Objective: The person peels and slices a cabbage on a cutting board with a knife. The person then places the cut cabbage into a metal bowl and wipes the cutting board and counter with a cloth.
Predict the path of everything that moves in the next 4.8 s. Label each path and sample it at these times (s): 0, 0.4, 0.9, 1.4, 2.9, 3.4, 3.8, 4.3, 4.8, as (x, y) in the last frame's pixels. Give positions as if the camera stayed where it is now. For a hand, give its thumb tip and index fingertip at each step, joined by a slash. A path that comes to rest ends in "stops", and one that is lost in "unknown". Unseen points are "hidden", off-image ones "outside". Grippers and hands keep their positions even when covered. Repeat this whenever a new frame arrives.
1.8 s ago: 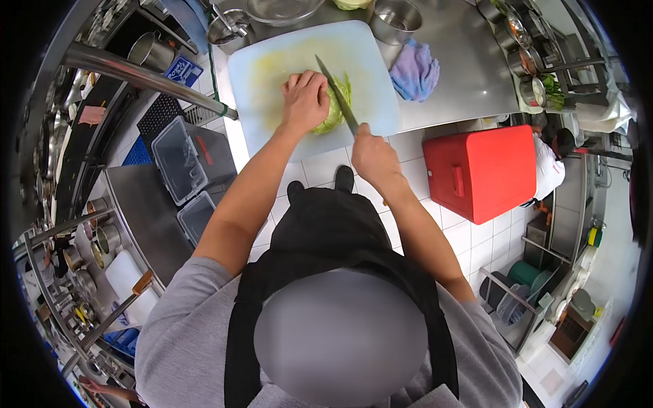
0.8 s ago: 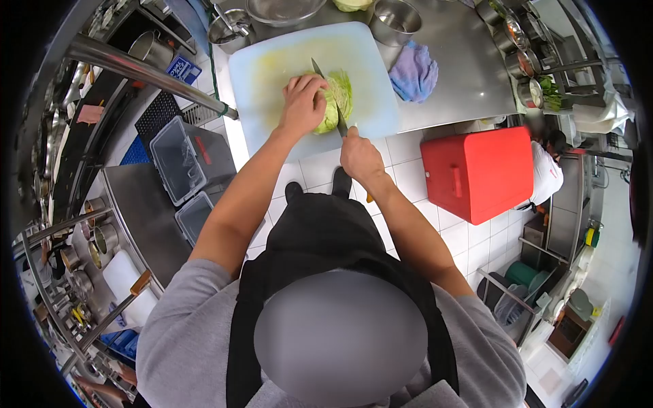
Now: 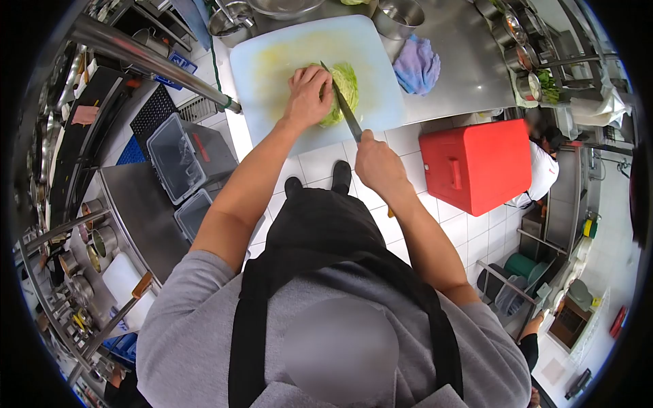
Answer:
chef's knife with orange handle: (353, 124) (345, 117) (353, 137) (340, 119) (350, 127) (344, 118) (345, 120) (358, 123) (351, 119)
right hand: (366, 152)/(369, 148) (356, 144)/(359, 141) (367, 170)/(372, 165) (351, 144)/(354, 140) (364, 160)/(368, 159) (355, 142)/(358, 140) (347, 132)/(355, 133) (372, 159)/(377, 154) (361, 145)/(367, 145)

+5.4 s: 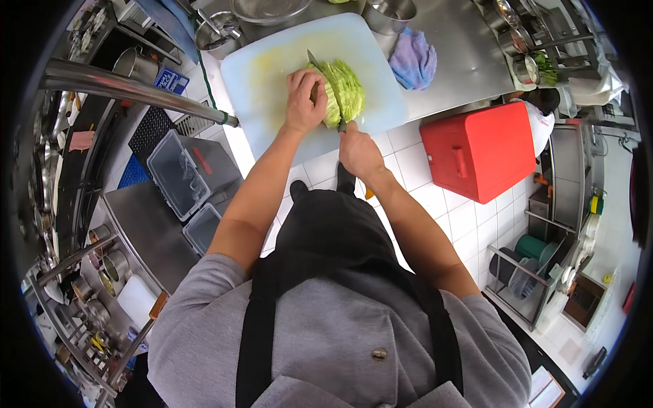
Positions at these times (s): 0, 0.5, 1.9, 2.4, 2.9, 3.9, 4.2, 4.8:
chef's knife with orange handle: (339, 116) (348, 130) (333, 125) (341, 144) (335, 139) (333, 122) (352, 128) (368, 87)
left hand: (320, 87)/(321, 80) (320, 85)/(321, 80) (318, 87)/(318, 81) (317, 85)/(318, 79) (316, 84)/(317, 79) (315, 85)/(315, 81) (306, 84)/(307, 80) (325, 119)/(306, 103)
right hand: (344, 136)/(351, 137) (364, 148)/(368, 144) (356, 145)/(362, 140) (369, 168)/(374, 164) (366, 167)/(370, 163) (350, 144)/(358, 143) (373, 151)/(382, 151) (392, 99)/(401, 97)

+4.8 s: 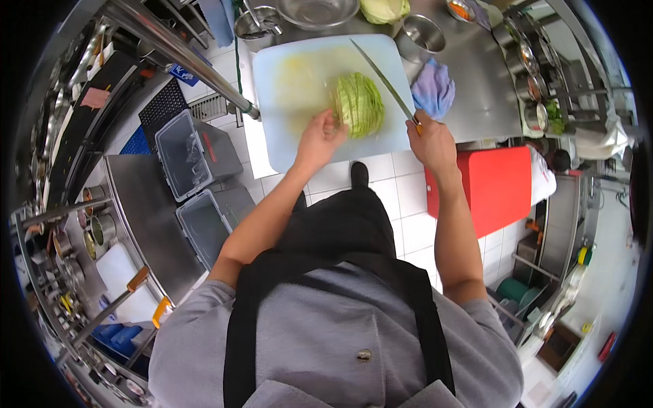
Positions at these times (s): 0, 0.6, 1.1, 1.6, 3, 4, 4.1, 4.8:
chef's knife with orange handle: (402, 105) (416, 62) (425, 47) stops
sliced cabbage piece: (358, 104) (364, 97) (347, 105) (390, 60) (424, 40) (424, 44) (419, 42) (434, 44)
left hand: (344, 130)/(329, 111) (383, 107)/(328, 96) (352, 104)/(337, 112) (400, 52)/(386, 59) (411, 39)/(411, 31) (413, 50)/(413, 43) (413, 52)/(411, 47) (424, 52)/(422, 43)
right hand: (410, 123)/(419, 122) (385, 81)/(385, 69) (346, 98)/(358, 107) (394, 59)/(387, 55) (421, 51)/(422, 41) (431, 57)/(427, 44) (424, 53)/(419, 38) (448, 43)/(440, 31)

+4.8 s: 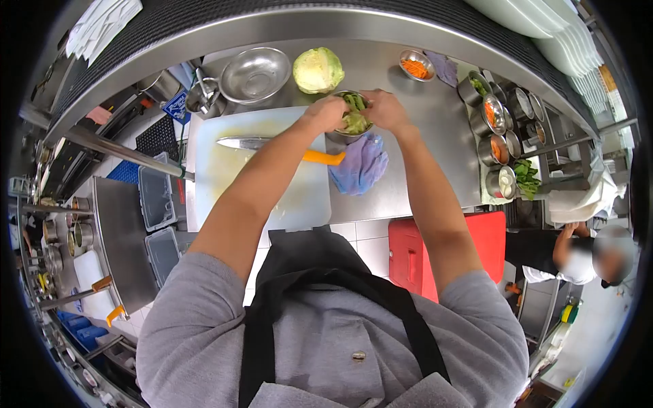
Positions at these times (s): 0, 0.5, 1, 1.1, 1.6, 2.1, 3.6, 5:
chef's knife with orange handle: (267, 146) (267, 146) (270, 155) (271, 165) (287, 249) (283, 226) (377, 190) (377, 190)
sliced cabbage piece: (353, 114) (348, 115) (346, 115) (346, 115) (346, 115) (346, 115) (473, 54) hidden
deep round metal bowl: (350, 115) (350, 115) (350, 115) (350, 115) (350, 115) (350, 115) (470, 60) hidden
left hand: (343, 124)/(345, 113) (335, 118)/(342, 106) (239, 204)/(216, 189) (250, 192)/(224, 175) (253, 181)/(246, 164) (280, 168)/(270, 145) (460, 48)/(457, 50) (444, 41)/(441, 44)
right hand: (364, 113)/(358, 99) (362, 114)/(357, 112) (298, 164)/(290, 147) (302, 171)/(295, 157) (309, 262)/(314, 244) (293, 232)/(298, 213) (468, 187)/(472, 181) (464, 185)/(469, 174)

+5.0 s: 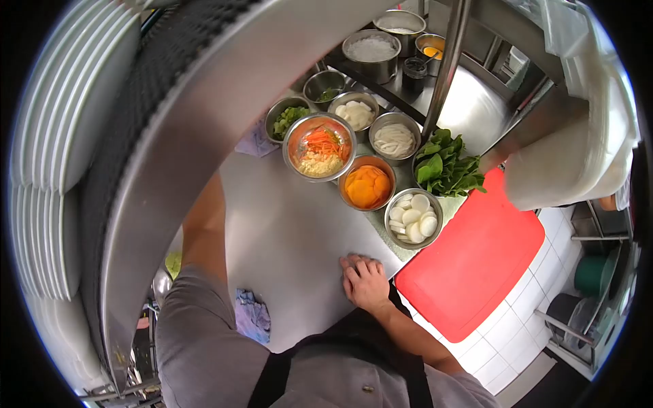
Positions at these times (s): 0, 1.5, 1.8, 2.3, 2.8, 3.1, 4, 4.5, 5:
chef's knife with orange handle: (259, 169) (226, 350) (227, 350) (232, 394) (225, 407) outside outside stops
blue-purple cloth: (252, 315) (250, 310) (249, 239) (269, 361) (200, 389) (204, 316) outside (327, 344) outside
left hand: (227, 116)/(228, 123) (228, 364)/(219, 365) (233, 368)/(227, 371) outside outside outside outside outside/(252, 407) outside
right hand: (348, 277)/(344, 260) (253, 323)/(238, 312) (235, 257)/(233, 240) (267, 368)/(254, 368) (193, 393)/(196, 391) (200, 329)/(199, 323) outside (300, 361)/(306, 350) (265, 407)/outside

